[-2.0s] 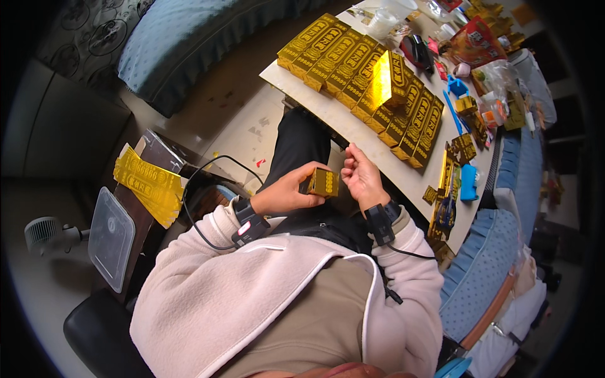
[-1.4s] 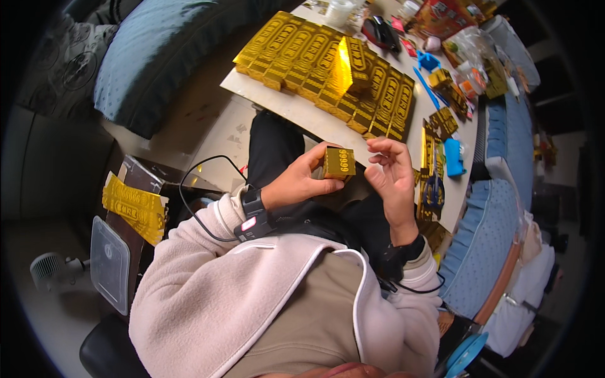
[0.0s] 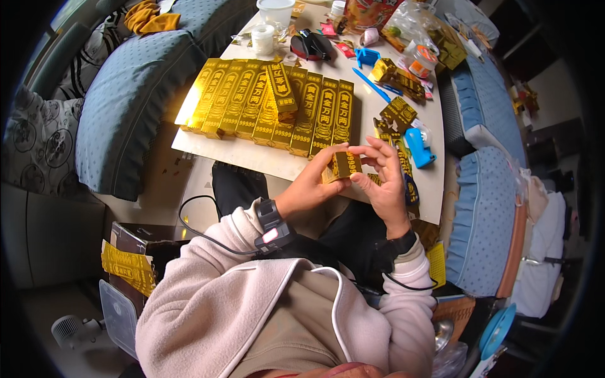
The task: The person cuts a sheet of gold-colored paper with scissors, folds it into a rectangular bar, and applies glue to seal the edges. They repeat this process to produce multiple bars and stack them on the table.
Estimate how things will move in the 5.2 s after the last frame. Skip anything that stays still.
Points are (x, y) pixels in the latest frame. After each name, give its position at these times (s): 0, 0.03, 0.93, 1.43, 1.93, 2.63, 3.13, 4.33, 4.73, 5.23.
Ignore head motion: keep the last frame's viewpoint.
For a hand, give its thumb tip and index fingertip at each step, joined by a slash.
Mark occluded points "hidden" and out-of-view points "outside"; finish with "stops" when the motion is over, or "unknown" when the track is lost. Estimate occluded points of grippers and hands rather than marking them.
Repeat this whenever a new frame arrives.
gold paper bar: (343, 166) (343, 167) (345, 165) (348, 165) (348, 164) (348, 164) (348, 163) (315, 202) (260, 211) (234, 211)
left hand: (348, 185)/(349, 148) (347, 185)/(349, 148) (343, 162)/(353, 147) (344, 164)/(355, 149) (345, 165)/(354, 148) (346, 165)/(352, 150) (346, 164)/(351, 150) (304, 208)/(324, 176) (260, 230)/(270, 194) (249, 226)/(230, 188)
right hand: (353, 174)/(369, 137) (353, 174)/(369, 138) (382, 166)/(380, 160) (360, 173)/(359, 180) (362, 169)/(359, 183) (359, 174)/(357, 180) (359, 171)/(357, 182) (325, 218)/(318, 181) (288, 205)/(277, 183) (272, 170)/(271, 177)

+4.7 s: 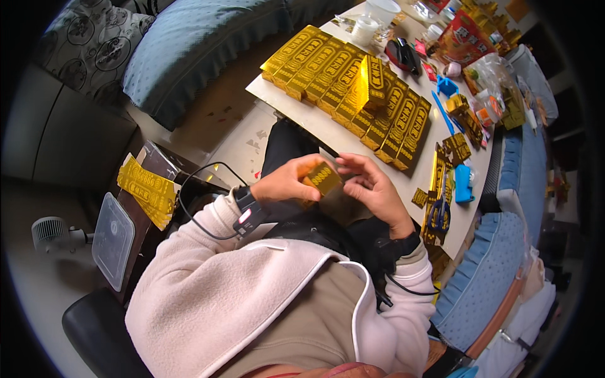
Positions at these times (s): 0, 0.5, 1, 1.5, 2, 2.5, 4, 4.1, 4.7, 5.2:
gold paper bar: (320, 180) (288, 172) (293, 175) (380, 163) (405, 164) (403, 163) (403, 159) (398, 156) (281, 177) (291, 165)
left hand: (318, 198)/(333, 169) (298, 192)/(294, 149) (300, 194)/(299, 157) (377, 189)/(395, 147) (403, 184)/(418, 151) (406, 177)/(415, 154) (405, 175)/(412, 149) (401, 171)/(404, 143) (284, 166)/(288, 151) (294, 159)/(300, 138)
right hand: (347, 185)/(344, 162) (334, 150)/(329, 156) (333, 141)/(332, 145) (412, 166)/(408, 172) (422, 169)/(418, 174) (419, 171)/(417, 177) (399, 173)/(396, 176) (393, 175)/(390, 179) (322, 153)/(326, 139) (326, 142)/(330, 139)

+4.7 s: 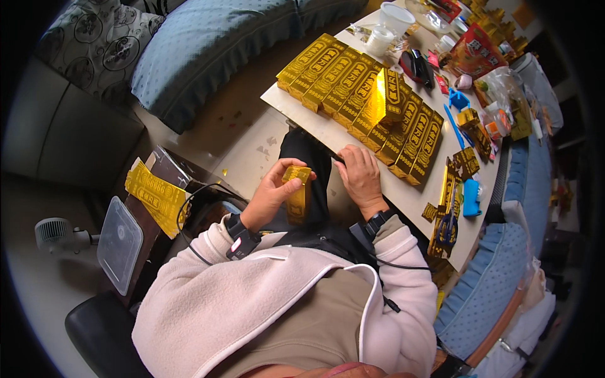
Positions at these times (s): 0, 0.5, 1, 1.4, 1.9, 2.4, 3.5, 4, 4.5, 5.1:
gold paper bar: (297, 191) (307, 185) (357, 169) (427, 166) (432, 175) (422, 174) (428, 176) (431, 176) (416, 129) (419, 132)
left hand: (300, 180)/(303, 164) (313, 176)/(317, 153) (358, 163)/(357, 133) (417, 171)/(417, 142) (415, 179)/(422, 158) (407, 184)/(422, 160) (402, 186)/(421, 155) (395, 190)/(407, 140) (367, 168)/(372, 139) (374, 169)/(378, 141)
right hand: (336, 165)/(341, 152) (340, 155)/(344, 152) (389, 146)/(388, 146) (443, 173)/(444, 172) (431, 176)/(433, 174) (415, 174)/(421, 171) (409, 181)/(419, 168) (412, 188)/(432, 165) (412, 165)/(427, 145) (400, 161)/(411, 144)

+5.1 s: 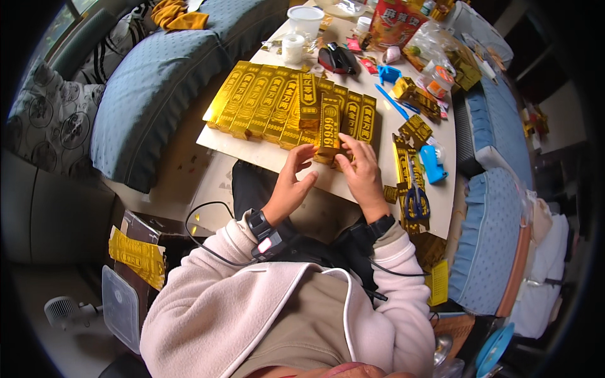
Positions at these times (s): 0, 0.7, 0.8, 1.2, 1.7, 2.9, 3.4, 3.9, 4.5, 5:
gold paper bar: (329, 126) (343, 122) stops
gold paper bar: (308, 99) (308, 99) (308, 99) (308, 99) (308, 99) (331, 143) (354, 210) (373, 189) (365, 187) (366, 188)
small gold paper square: (389, 194) (389, 194) (389, 194) (390, 194) (390, 194) (398, 184) (372, 198) (382, 188) stops
left hand: (315, 173)/(311, 146) (283, 164)/(284, 153) (274, 172)/(276, 163) (261, 199)/(264, 192) (264, 190)/(268, 185) (313, 163)/(320, 121) (351, 225)/(360, 189) (378, 202)/(382, 172) (377, 200)/(381, 169) (379, 205)/(385, 172)
right hand: (339, 157)/(343, 137) (440, 171)/(446, 166) (443, 175)/(448, 170) (371, 177)/(371, 170) (398, 197)/(401, 184) (407, 182)/(406, 178) (382, 187)/(377, 184) (394, 176)/(390, 176) (396, 171)/(393, 176) (392, 175)/(395, 184)

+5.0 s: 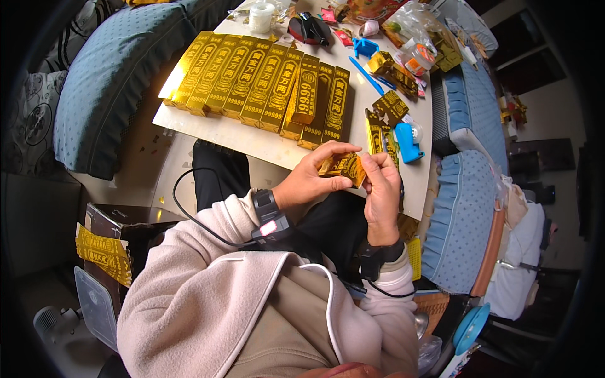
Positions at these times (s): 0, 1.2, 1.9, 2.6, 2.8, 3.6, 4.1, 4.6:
right hand: (366, 155)/(368, 164) (368, 153)/(373, 163) (365, 158)/(368, 161) (369, 161)/(364, 160) (363, 171)/(369, 156) (353, 182)/(369, 159) (371, 166)/(371, 165) (375, 162)/(374, 167)

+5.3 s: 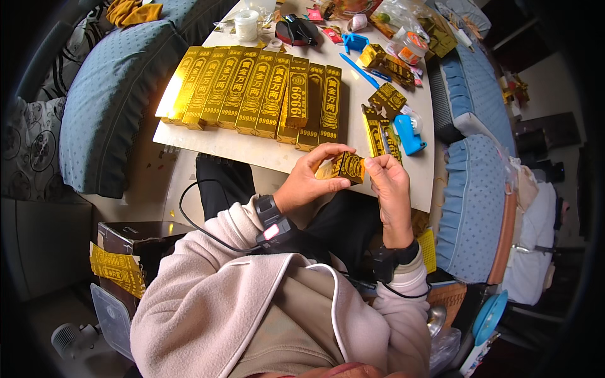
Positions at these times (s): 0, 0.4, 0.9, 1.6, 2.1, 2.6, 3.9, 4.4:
gold paper bar: (337, 168) (337, 169) (337, 169) (338, 168) (340, 167) (203, 198) (308, 154) (311, 153)
small gold paper square: (352, 167) (351, 168) (350, 168) (349, 167) (347, 163) (200, 187) (317, 146) (320, 145)
left hand: (349, 186)/(351, 150) (349, 188)/(351, 151) (350, 187)/(352, 152) (348, 185)/(349, 149) (344, 183)/(347, 146) (201, 199)/(197, 171) (312, 163)/(322, 127) (315, 161)/(325, 128)
right hand: (368, 159)/(371, 164) (368, 159)/(370, 167) (367, 160)/(372, 169) (356, 180)/(365, 156) (365, 184)/(375, 152) (245, 178)/(242, 157) (333, 148)/(338, 140) (332, 148)/(335, 141)

